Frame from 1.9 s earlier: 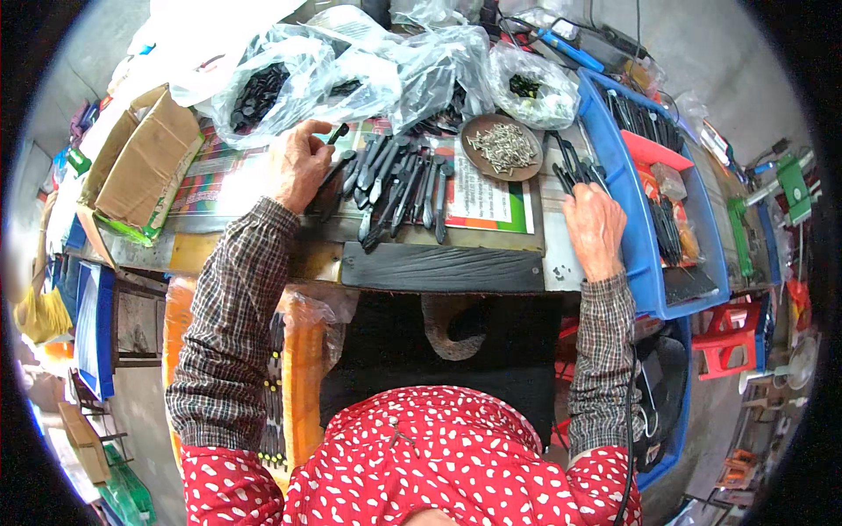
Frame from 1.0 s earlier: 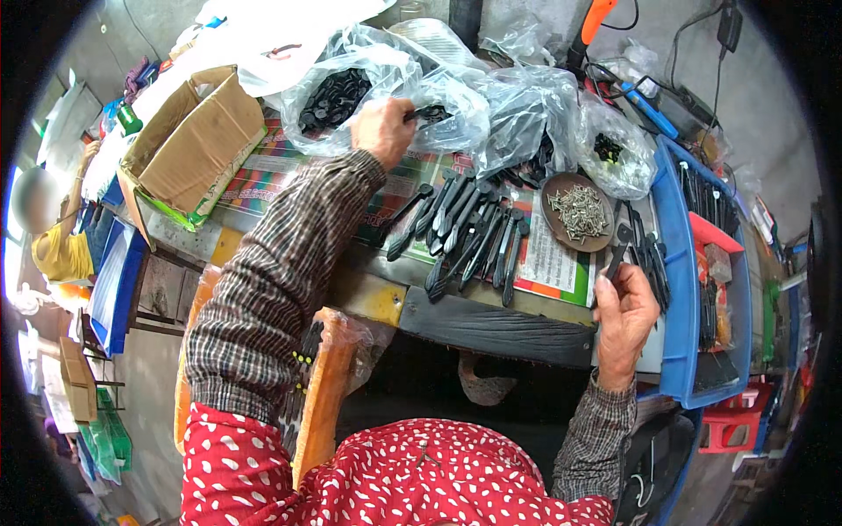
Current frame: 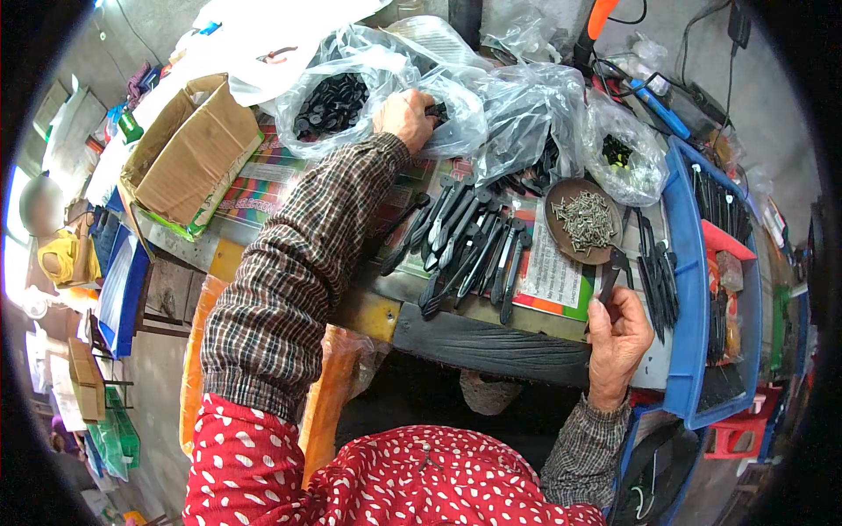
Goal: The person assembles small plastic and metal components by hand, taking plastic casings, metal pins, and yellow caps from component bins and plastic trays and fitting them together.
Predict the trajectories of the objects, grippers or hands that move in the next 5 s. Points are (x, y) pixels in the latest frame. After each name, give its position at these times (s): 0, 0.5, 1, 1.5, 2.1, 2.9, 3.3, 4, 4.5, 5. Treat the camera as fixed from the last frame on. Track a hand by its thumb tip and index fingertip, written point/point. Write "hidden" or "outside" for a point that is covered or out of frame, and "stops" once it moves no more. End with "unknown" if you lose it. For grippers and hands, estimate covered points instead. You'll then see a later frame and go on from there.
black plastic arm with round pivot end: (612, 274) (609, 272) (623, 290) (541, 332) (524, 357) (493, 372) (471, 384) (457, 393) stops
black plastic arm with round pivot end: (409, 104) (409, 98) (417, 147) (481, 311) (484, 358) (432, 356) (425, 358) stops
left hand: (435, 119)/(432, 107) (420, 112)/(412, 109) (431, 173)/(435, 160) (495, 338)/(494, 327) (490, 384)/(494, 373) (447, 382)/(450, 369) (436, 380)/(441, 368) stops
right hand: (594, 304)/(598, 294) (592, 302)/(597, 293) (599, 319)/(611, 300) (519, 365)/(529, 346) (505, 385)/(508, 367) (478, 402)/(485, 377) (461, 412)/(465, 389) (448, 419)/(452, 396) stops

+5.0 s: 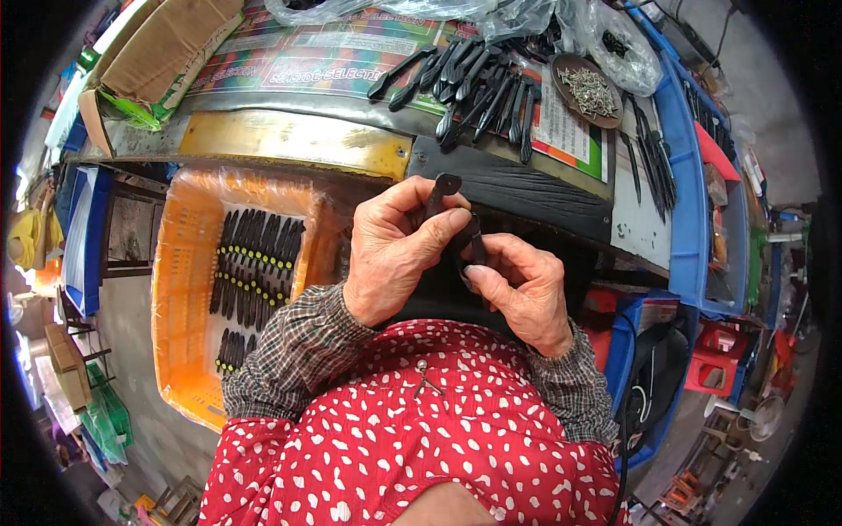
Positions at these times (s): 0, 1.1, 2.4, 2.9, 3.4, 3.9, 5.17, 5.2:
black plastic arm with round pivot end: (476, 245) (468, 254) (480, 255) (483, 254) (484, 256) (483, 257) (487, 265) (487, 265)
black plastic arm with round pivot end: (441, 193) (437, 199) (449, 240) (473, 246) (475, 246) (474, 246) (480, 264) (480, 264)
left hand: (460, 218)/(460, 206) (461, 223)/(457, 215) (444, 252)/(449, 246) (466, 260)/(470, 253) (472, 257)/(475, 253) (471, 261)/(476, 258) (479, 280)/(473, 274) (479, 280)/(472, 274)
right hand: (472, 275)/(468, 252) (462, 278)/(463, 262) (471, 276)/(472, 238) (473, 276)/(477, 232) (471, 277)/(479, 231) (470, 278)/(479, 231) (489, 258)/(491, 258) (488, 259)/(491, 258)

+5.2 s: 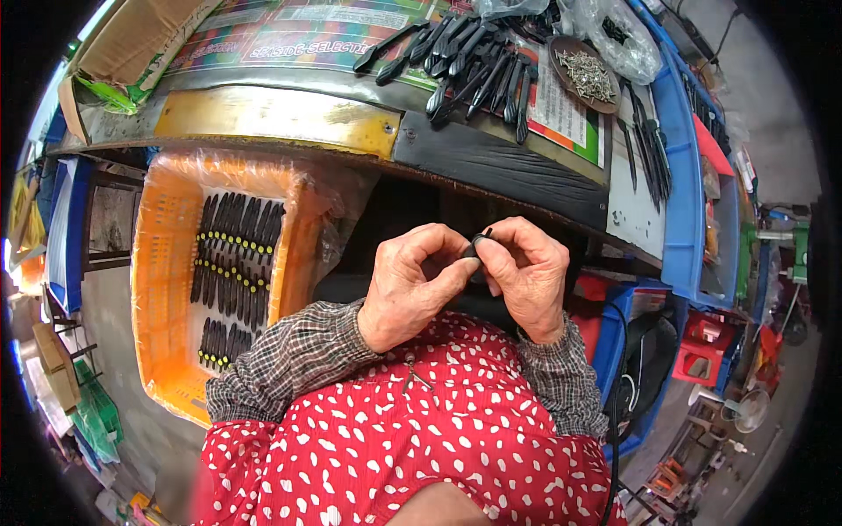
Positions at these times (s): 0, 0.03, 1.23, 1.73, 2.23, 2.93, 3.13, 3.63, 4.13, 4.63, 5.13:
black plastic arm with round pivot end: (479, 250) (479, 250) (483, 256) (469, 220) (406, 159) (373, 148) (374, 147) (352, 148) (363, 163) (441, 204) (472, 227)
black plastic arm with round pivot end: (471, 249) (471, 249) (477, 247) (465, 220) (401, 161) (369, 151) (370, 150) (349, 151) (359, 164) (438, 204) (469, 227)
black plastic round casing with stem: hidden hidden hidden hidden hidden hidden hidden outside (403, 91) (475, 178) (497, 210)
left hand: (470, 266)/(463, 260) (469, 266)/(462, 260) (476, 261)/(475, 259) (470, 234)/(471, 238) (398, 178)/(402, 179) (364, 164)/(372, 161) (364, 162)/(371, 160) (344, 164)/(351, 167) (353, 178)/(361, 176) (429, 216)/(434, 221) (461, 238)/(465, 244)
right hand: (480, 243)/(483, 242) (480, 244)/(483, 243) (486, 239)/(491, 244) (478, 215)/(486, 217) outside outside outside outside (425, 99)/(421, 74) (496, 185)/(498, 160) (516, 212)/(515, 193)

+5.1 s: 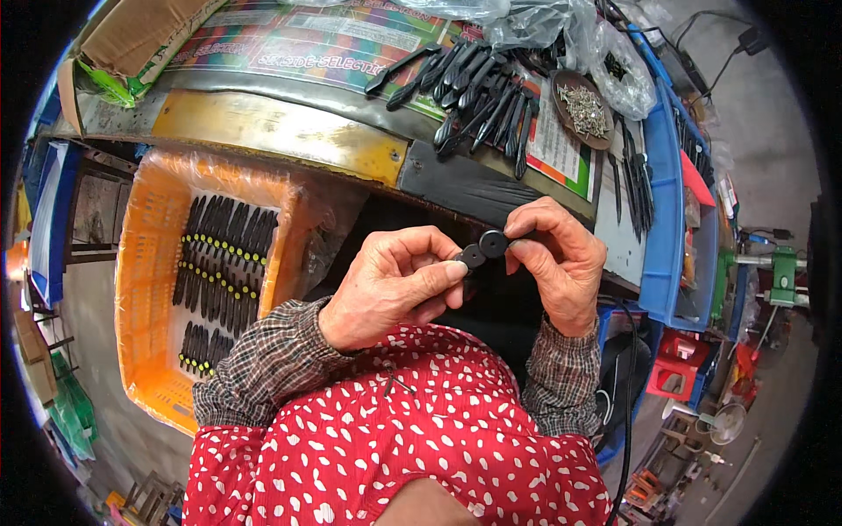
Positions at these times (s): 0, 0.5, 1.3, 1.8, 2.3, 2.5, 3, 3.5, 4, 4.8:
black plastic arm with round pivot end: (470, 258) (469, 280) (469, 293) (465, 290) hidden hidden hidden hidden hidden hidden
black plastic arm with round pivot end: (467, 258) (467, 279) (468, 293) (463, 290) hidden hidden hidden hidden hidden hidden
black plastic round casing with stem: (493, 243) (489, 274) (489, 286) (482, 285) (476, 293) (472, 290) (478, 285) (477, 251) (476, 243) (478, 239)
left hand: (459, 268)/(462, 273) (465, 291)/(469, 287) (460, 305)/(466, 286) (462, 302)/(461, 296) (463, 302)/(461, 309) (461, 300)/(458, 308) (467, 293)/(463, 300) (464, 263)/(460, 264) (465, 253)/(462, 256) (466, 251)/(464, 254)
right hand: (511, 245)/(512, 228) (506, 275)/(506, 257) (503, 288)/(503, 269) (493, 273)/(489, 262) (485, 273)/(480, 273) (482, 273)/(477, 273) (485, 267)/(482, 267) (579, 203)/(586, 195) (579, 151)/(594, 135) (583, 163)/(588, 156)

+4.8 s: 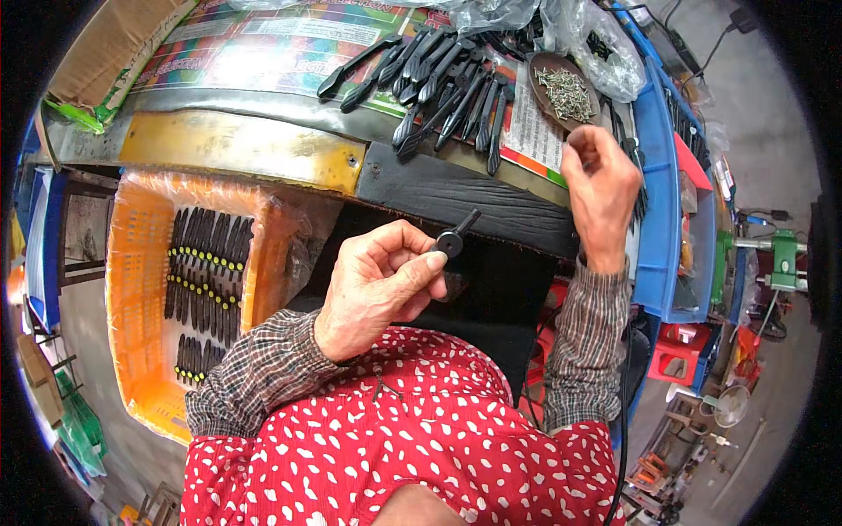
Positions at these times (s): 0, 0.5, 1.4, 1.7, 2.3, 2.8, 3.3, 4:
black plastic arm with round pivot end: hidden hidden (440, 267) (439, 271) (440, 268) (447, 282) stops
black plastic round casing with stem: (450, 243) (460, 252) (460, 253) (457, 258) (456, 255) (463, 277) (463, 279) (461, 269)
small metal pin: hidden (466, 261) hidden hidden hidden (463, 278) (463, 280) hidden
left hand: (437, 258)/(436, 260) (446, 269)/(446, 271) (442, 277)/(443, 270) (443, 282)/(444, 277) (443, 279)/(442, 276) (448, 290)/(447, 292) stops
right hand: (568, 152)/(572, 143) (467, 272)/(482, 261) (459, 271)/(474, 244) (453, 269)/(455, 257) (455, 260)/(453, 261) (474, 255)/(462, 246) (479, 255)/(462, 263) (453, 271)/(453, 255)

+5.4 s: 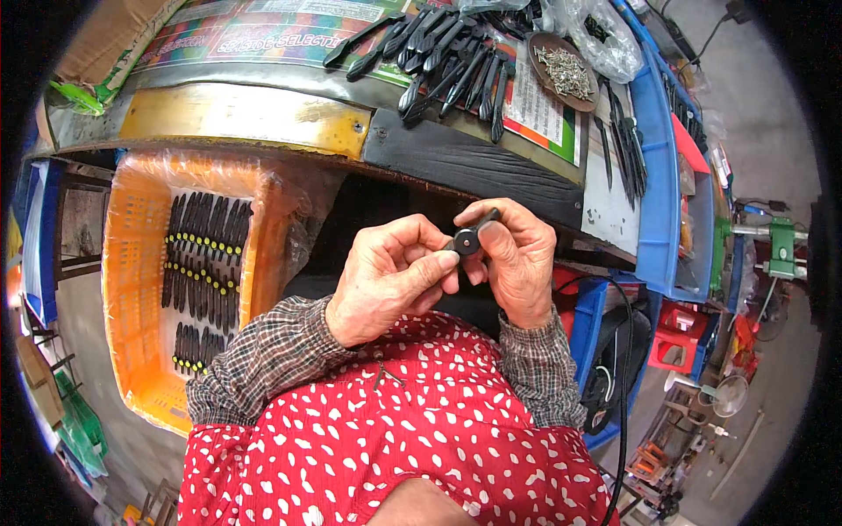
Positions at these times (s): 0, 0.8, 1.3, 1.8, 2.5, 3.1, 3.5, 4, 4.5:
black plastic arm with round pivot end: (450, 246) hidden hidden (444, 190) (451, 183) (446, 186) hidden hidden hidden
black plastic round casing with stem: (467, 241) (466, 241) (486, 218) (474, 175) (474, 172) (474, 174) (465, 172) (487, 197) (479, 205)
left hand: (450, 255)/(449, 257) (454, 256)/(455, 249) (453, 247)/(469, 217) (449, 201)/(456, 170) (446, 197)/(455, 167) (451, 197)/(457, 165) (448, 200)/(452, 174) (468, 218)/(473, 198) (461, 225)/(466, 206)
right hand: (475, 225)/(462, 221) (475, 224)/(469, 217) (496, 203)/(498, 205) (619, 57)/(616, 58) (589, 42)/(597, 41) (607, 40)/(608, 33) (602, 74)/(601, 66) (508, 225)/(516, 195) (483, 237)/(503, 202)

